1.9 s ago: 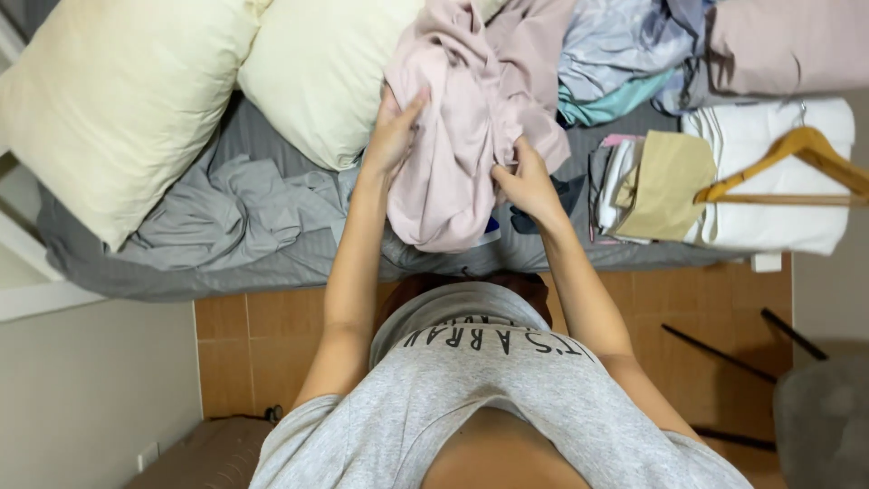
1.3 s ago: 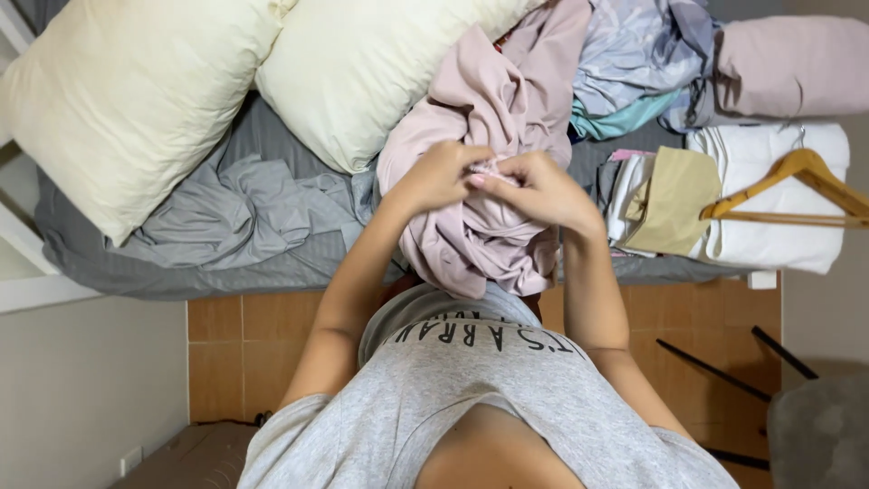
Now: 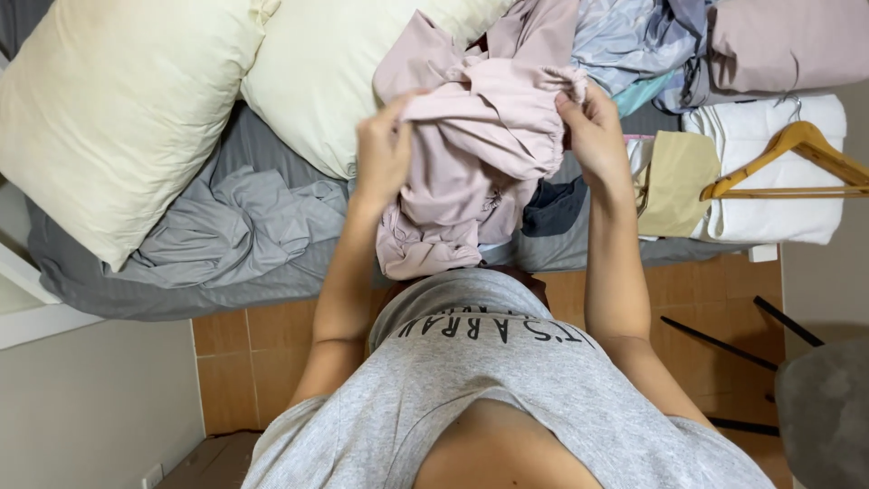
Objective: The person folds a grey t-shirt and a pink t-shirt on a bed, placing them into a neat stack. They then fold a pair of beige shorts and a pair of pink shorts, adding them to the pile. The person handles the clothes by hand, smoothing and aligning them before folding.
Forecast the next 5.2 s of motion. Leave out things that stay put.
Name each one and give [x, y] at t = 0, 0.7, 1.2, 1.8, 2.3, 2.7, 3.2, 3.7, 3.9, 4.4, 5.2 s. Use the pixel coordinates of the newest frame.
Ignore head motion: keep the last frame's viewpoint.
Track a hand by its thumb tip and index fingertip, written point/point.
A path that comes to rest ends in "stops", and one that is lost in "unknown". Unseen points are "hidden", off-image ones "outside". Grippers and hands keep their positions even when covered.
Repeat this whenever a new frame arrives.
pink fitted sheet: [472, 136] [478, 132] [468, 133] [464, 122] [447, 134] [440, 130] [478, 139] [490, 146] [485, 134] [482, 143] [485, 163]
left hand: [410, 125]/[424, 98] [427, 159]/[437, 152] [465, 196]/[456, 73] [494, 142]/[496, 132] [357, 37]/[372, 35] [260, 52]/[272, 32] [483, 172]/[495, 135] [460, 105]/[432, 57] [527, 200]/[506, 142] [421, 81]/[423, 85] [330, 80]/[317, 43]
right hand: [558, 97]/[551, 80] [616, 39]/[595, 44] [555, 63]/[517, 56] [514, 121]/[505, 110] [465, 198]/[466, 183] [527, 140]/[522, 140] [537, 127]/[535, 122] [596, 133]/[584, 118] [548, 132]/[542, 122] [568, 139]/[574, 130] [654, 293]/[619, 283]

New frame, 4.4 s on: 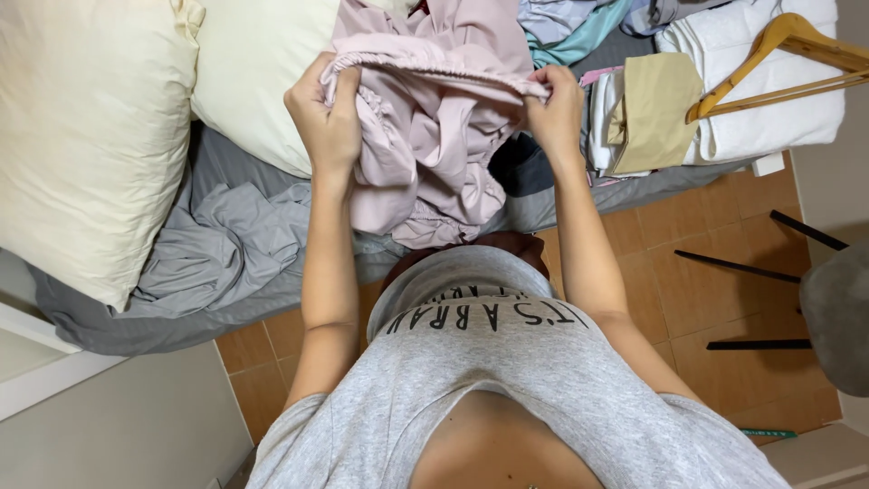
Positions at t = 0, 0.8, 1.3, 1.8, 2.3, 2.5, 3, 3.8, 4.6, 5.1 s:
pink fitted sheet: [437, 115] [433, 138] [430, 125] [430, 128] [444, 142] [431, 139] [474, 156] [447, 204] [432, 191] [456, 221]
left hand: [349, 65]/[354, 69] [260, 85]/[233, 49] [354, 83]/[343, 55] [352, 148]/[290, 50] [315, 155]/[313, 132] [225, 156]/[225, 141] [365, 212]/[362, 188] [521, 276]/[528, 240] [337, 212]/[327, 207] [371, 185]/[384, 169]
right hand: [532, 91]/[536, 80] [635, 241]/[599, 236] [495, 161]/[486, 80] [492, 173]/[479, 155] [615, 145]/[607, 119] [730, 134]/[732, 116] [633, 209]/[632, 152] [522, 206]/[512, 190] [536, 165]/[535, 160] [563, 335]/[565, 332]

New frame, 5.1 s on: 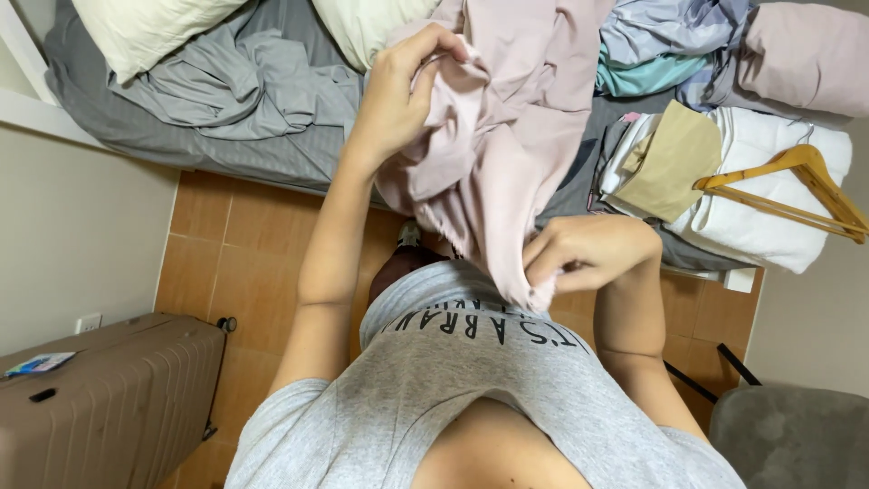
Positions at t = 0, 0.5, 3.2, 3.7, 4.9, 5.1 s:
pink fitted sheet: [496, 129] [484, 93] [543, 113] [513, 117] [513, 134] [521, 115]
left hand: [431, 62]/[453, 50] [530, 165]/[529, 93] [399, 13]/[393, 6] [491, 38]/outside [540, 116]/[562, 88] [541, 178]/[541, 156]
right hand: [540, 282]/[542, 283] [546, 115]/[539, 80] [720, 99]/[712, 96] [550, 94]/[559, 37] [544, 116]/[564, 46] [572, 125]/[573, 112]

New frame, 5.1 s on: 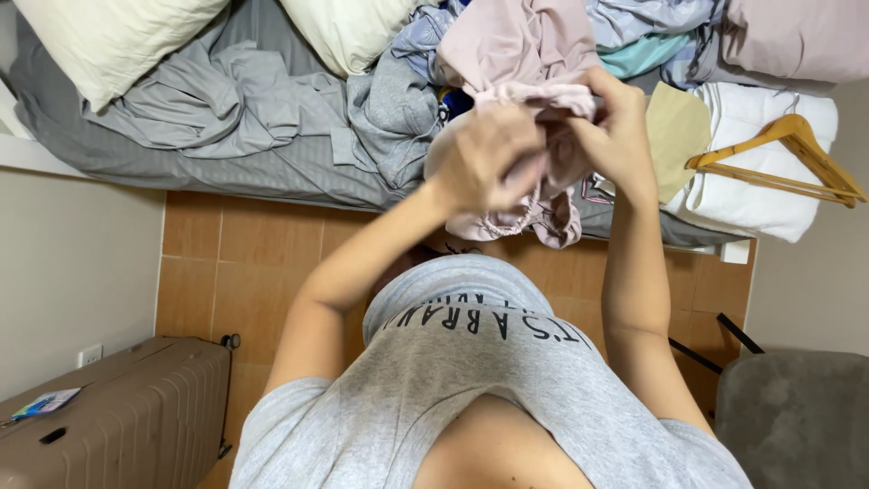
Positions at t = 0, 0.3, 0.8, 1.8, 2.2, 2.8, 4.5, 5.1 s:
pink fitted sheet: [519, 109] [535, 127] [492, 145] [478, 136] [488, 82] [499, 121] [544, 103] [544, 108]
left hand: [543, 173]/[542, 151] [475, 196]/[487, 174] [345, 158]/[299, 152] [390, 121]/[403, 108] outside [413, 48]/[414, 33] [423, 116]/[447, 106] [480, 102]/[502, 104]
right hand: [571, 116]/[571, 102] [624, 117]/[635, 122] [563, 208]/[563, 194] [542, 68]/[541, 72] unknown

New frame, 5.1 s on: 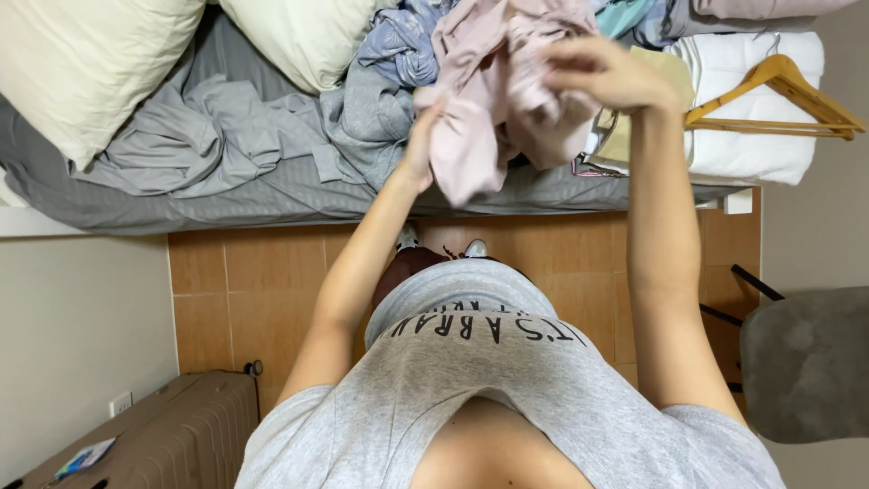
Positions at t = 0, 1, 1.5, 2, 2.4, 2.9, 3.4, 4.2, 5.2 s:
pink fitted sheet: [502, 88] [502, 76] [497, 49] [473, 74] [470, 66] [464, 77] [474, 64] [503, 109] [511, 33]
left hand: [438, 93]/[462, 91] [355, 16]/[373, 2] [383, 44]/[403, 26] [437, 38]/[461, 38] [454, 130]/[474, 76] [430, 103]/[445, 55] [469, 162]/[475, 118] [466, 248]/[470, 240] [307, 101]/[313, 70]
right hand: [555, 73]/[542, 55] [696, 2]/[693, 1] [662, 5]/[662, 15] [482, 119]/[486, 105] [464, 165]/[469, 111] [537, 96]/[534, 78] [486, 174]/[453, 143] [518, 109]/[508, 97] outside/[620, 1]

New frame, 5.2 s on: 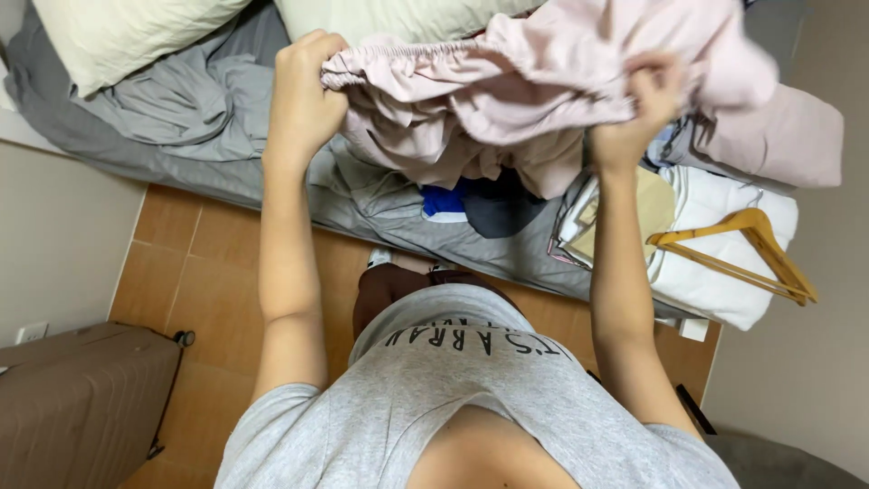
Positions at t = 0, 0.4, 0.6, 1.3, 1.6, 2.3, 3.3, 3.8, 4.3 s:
pink fitted sheet: [530, 88] [495, 172] [531, 186] [465, 112] [472, 133] [487, 175] [558, 152] [550, 179] [541, 177]
left hand: [336, 85]/[351, 60] [429, 135]/[456, 86] [513, 189]/[519, 101] [359, 29]/outside [353, 23]/[340, 7] [454, 121]/[469, 98] [466, 187]/[476, 175] [507, 145]/[528, 84] [525, 213]/[532, 173]
right hand: [602, 79]/[627, 94] [572, 134]/[589, 135] [537, 143]/[552, 130] [600, 172]/[620, 150] [644, 230]/[644, 209] [548, 165]/[618, 92] [696, 94]/[694, 78] [678, 137]/[676, 122] [633, 98]/[634, 73]

